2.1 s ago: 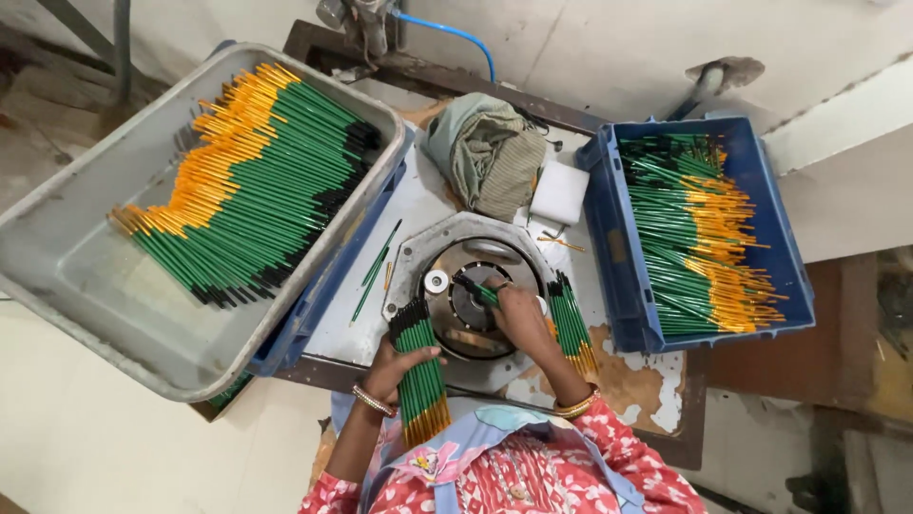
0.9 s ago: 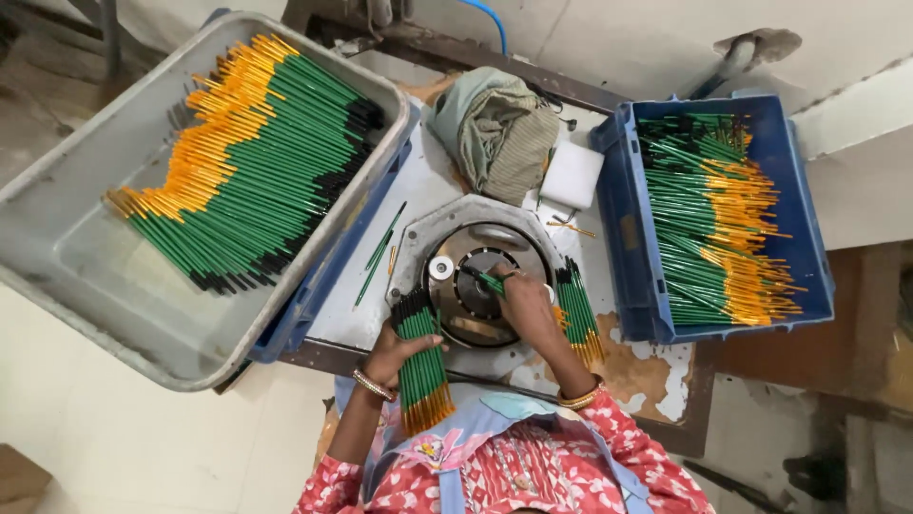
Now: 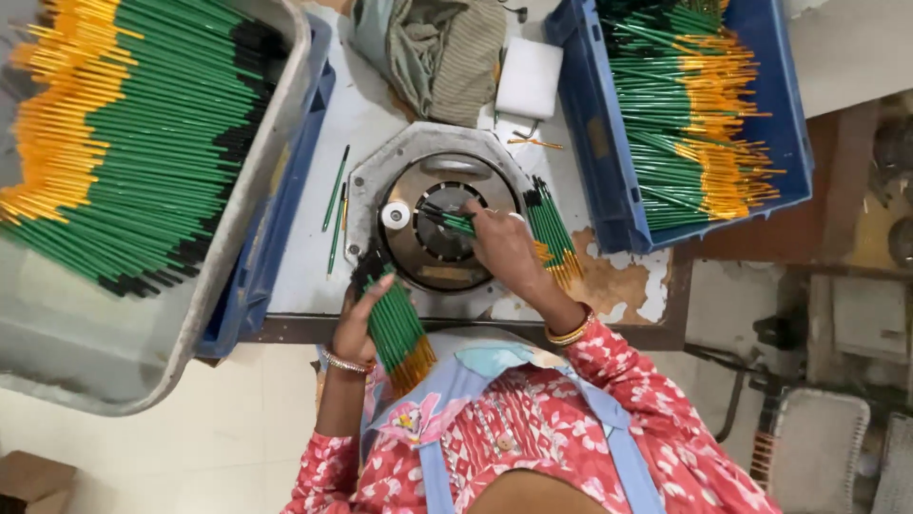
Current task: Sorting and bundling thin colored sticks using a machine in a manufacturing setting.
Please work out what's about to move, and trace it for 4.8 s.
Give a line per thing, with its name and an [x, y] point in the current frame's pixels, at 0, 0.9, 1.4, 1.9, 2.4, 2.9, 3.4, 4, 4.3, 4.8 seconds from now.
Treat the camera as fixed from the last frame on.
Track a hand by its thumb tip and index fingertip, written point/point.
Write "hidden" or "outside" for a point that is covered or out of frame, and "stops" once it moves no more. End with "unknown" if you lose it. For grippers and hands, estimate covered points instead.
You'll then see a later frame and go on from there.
large bundle of green sticks with black and orange ends: [392, 324] [408, 325] [387, 327] [392, 325] [407, 324] [388, 309] [389, 311] [392, 316] [413, 321] [394, 326]
small bunch of green sticks: [478, 230] [457, 302] [473, 248] [482, 241] [483, 251] [474, 282] hidden hidden hidden hidden
left hand: [392, 285]/[399, 279] [426, 321]/[418, 292] [393, 306]/[388, 284] [404, 311]/[394, 281] [419, 314]/[418, 286] [400, 290]/[389, 269] [396, 288]/[389, 272] [401, 292]/[394, 272] [437, 304]/[424, 273] [391, 290]/[389, 277]
right hand: [477, 240]/[471, 207] [446, 312]/[444, 285] [469, 243]/[458, 220] [476, 247]/[467, 215] [453, 261]/[458, 251] [458, 290]/[451, 295] [649, 169]/[668, 137] [684, 174]/[670, 154] [488, 265]/[489, 244] [521, 225]/[512, 219]

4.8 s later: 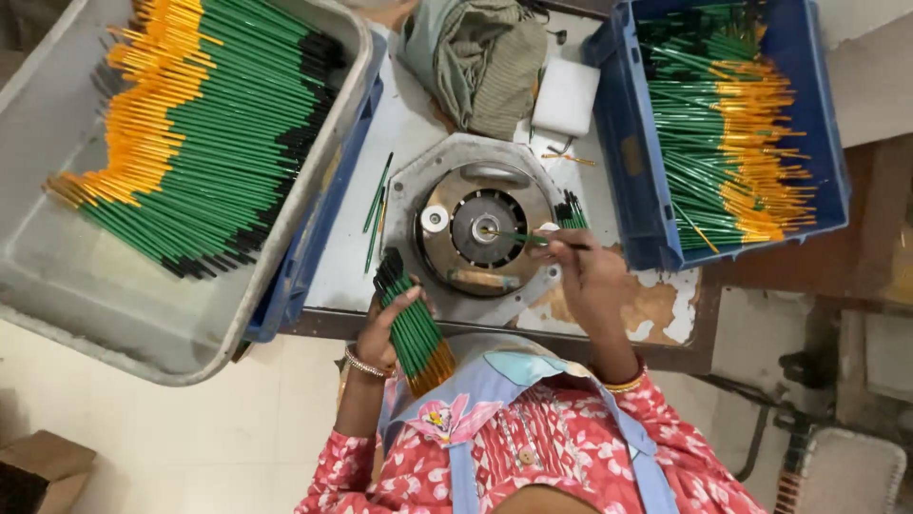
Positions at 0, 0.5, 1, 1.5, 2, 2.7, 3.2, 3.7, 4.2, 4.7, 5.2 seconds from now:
small bunch of green sticks: [536, 240] [497, 231] [466, 289] [501, 229] [465, 286] [497, 243] [491, 246] [497, 283] [499, 240] [473, 300] [502, 237]
left hand: [414, 290]/[412, 278] [420, 300]/[416, 285] [447, 314]/[437, 277] [419, 305]/[412, 289] [440, 312]/[434, 274] [419, 299]/[416, 285] [433, 302]/[422, 271] [439, 297]/[429, 273] [414, 294]/[413, 282] [446, 313]/[441, 274] [416, 300]/[408, 291]
right hand: [548, 234]/[539, 228] [486, 233]/[483, 230] [464, 285]/[477, 275] [486, 235]/[491, 225] [462, 283]/[463, 261] [490, 241]/[486, 226] [489, 246]/[483, 228] [480, 294]/[492, 281] [495, 238]/[489, 217] [464, 296]/[475, 278] [492, 244]/[489, 220]

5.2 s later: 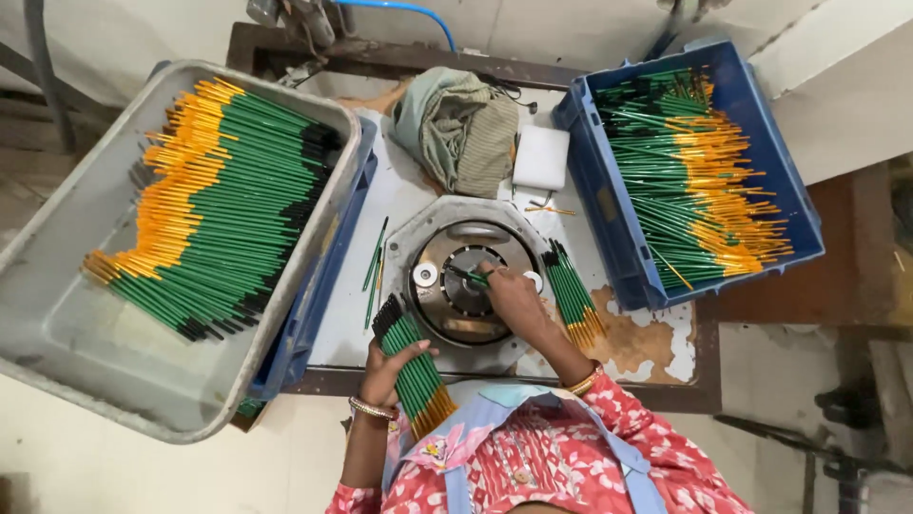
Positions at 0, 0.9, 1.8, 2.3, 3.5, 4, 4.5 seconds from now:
small bunch of green sticks: [499, 284] [497, 290] [486, 329] [500, 292] [498, 294] [494, 311] [504, 292]
left hand: [424, 350]/[417, 343] [423, 342]/[422, 335] [448, 360]/[440, 336] [428, 347]/[428, 337] [420, 341]/[419, 337] [437, 353]/[436, 336] [429, 344]/[429, 336]
right hand: [491, 291]/[486, 269] [493, 295]/[486, 268] [466, 340]/[470, 321] [493, 292]/[488, 275] [492, 298]/[488, 273] [492, 315]/[487, 285] [501, 295]/[496, 270]

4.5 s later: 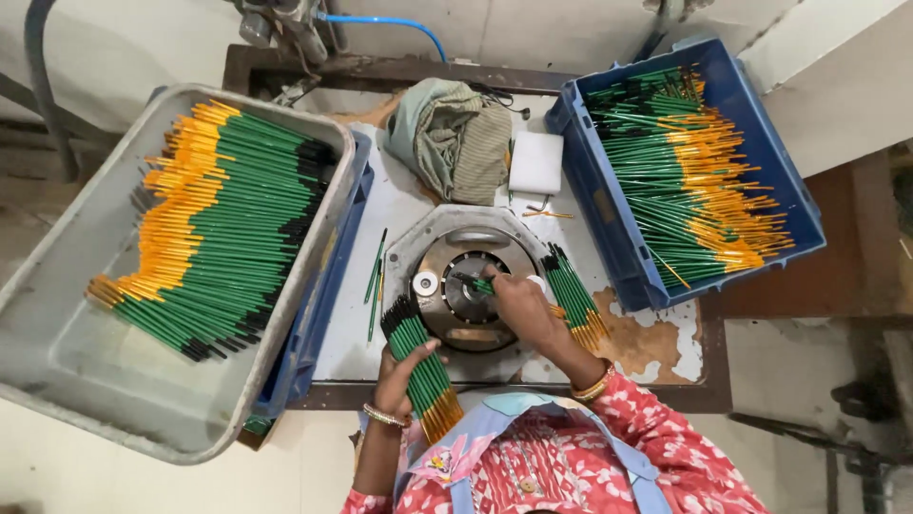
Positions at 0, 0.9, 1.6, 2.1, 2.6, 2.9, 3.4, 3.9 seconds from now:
small bunch of green sticks: [502, 293] [490, 306] [501, 289] [482, 328] [500, 300] [495, 290] [476, 326] [500, 294]
left hand: [429, 347]/[428, 339] [444, 355]/[440, 337] [426, 345]/[429, 335] [451, 361]/[448, 341] [424, 346]/[424, 330] [432, 354]/[432, 343] [449, 363]/[443, 337] [421, 349]/[425, 342]
right hand: [500, 295]/[493, 271] [487, 302]/[481, 276] [492, 297]/[486, 273] [462, 336]/[470, 313] [496, 299]/[488, 274] [488, 297]/[481, 277] [460, 325]/[470, 308] [498, 297]/[489, 274]

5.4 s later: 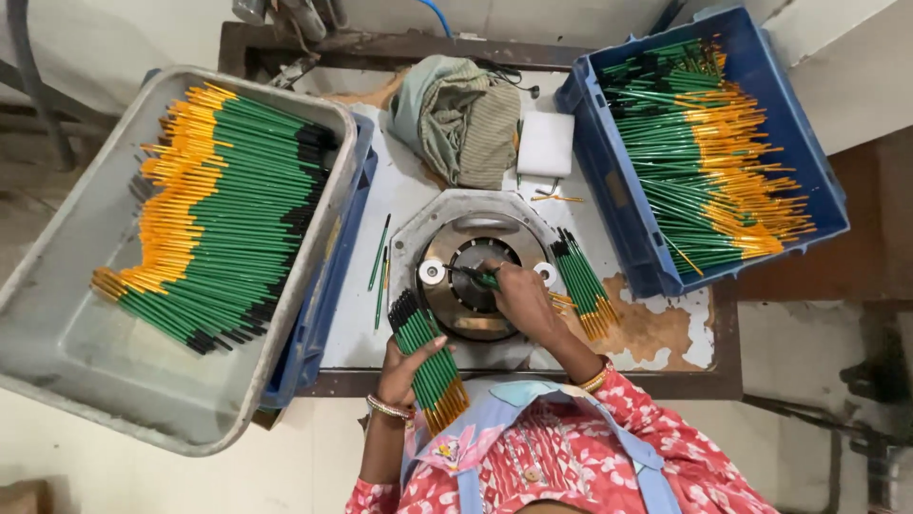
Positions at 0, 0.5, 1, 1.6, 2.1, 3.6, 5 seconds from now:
large bundle of green sticks with black and orange ends: [427, 361] [433, 363] [439, 367] [448, 364] [419, 352] [428, 373] [425, 352]
small bunch of green sticks: [505, 286] [507, 288] [500, 315] [497, 337] [520, 289] [510, 297] [520, 306]
left hand: [439, 343]/[434, 337] [445, 347]/[441, 334] [457, 353]/[451, 327] [467, 363]/[468, 335] [429, 331]/[430, 324] [449, 353]/[446, 336] [442, 342]/[435, 335]
right hand: [498, 292]/[488, 272] [496, 289]/[491, 264] [473, 328]/[475, 309] [486, 345]/[483, 323] [508, 288]/[508, 265] [488, 293]/[490, 270] [500, 294]/[494, 301]

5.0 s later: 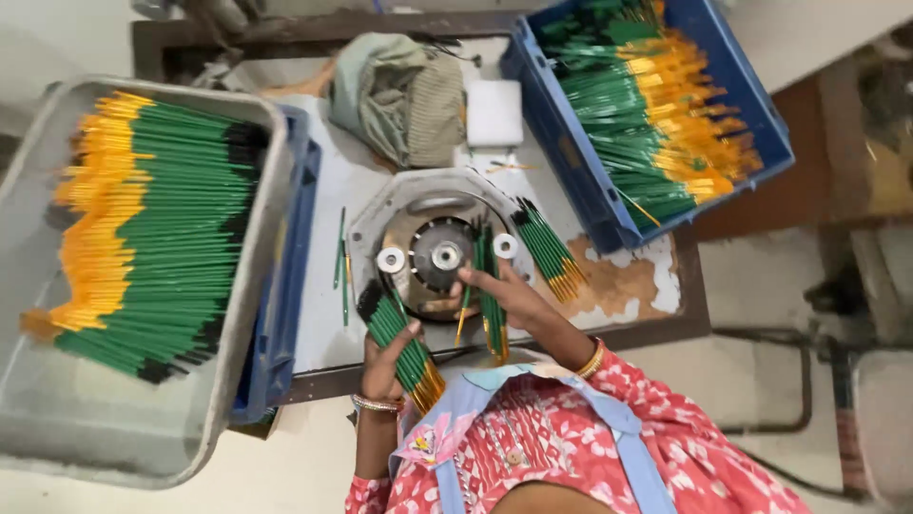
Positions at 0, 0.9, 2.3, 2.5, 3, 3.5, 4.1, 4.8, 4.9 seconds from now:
large bundle of green sticks with black and orange ends: [401, 347] [367, 358] [436, 365] [418, 349] [414, 359] [418, 351] [416, 355] [415, 349] [425, 350]
small bunch of green sticks: hidden hidden [482, 326] [542, 223] [474, 252] [497, 232] [492, 252] [460, 277] [463, 321]
left hand: [417, 335]/[409, 329] [383, 336]/[378, 327] [459, 357]/[452, 341] [429, 337]/[424, 327] [421, 342]/[417, 334] [438, 347]/[434, 334] [427, 338]/[421, 324] [438, 345]/[430, 327] [445, 344]/[436, 323]
right hand: [467, 281]/[462, 288] [608, 196]/[631, 150] [506, 293]/[503, 295] [568, 214]/[563, 217] [472, 258]/[470, 251] [473, 242]/[475, 239] [496, 263]/[493, 251] [460, 294]/[454, 278] [461, 318]/[463, 302]

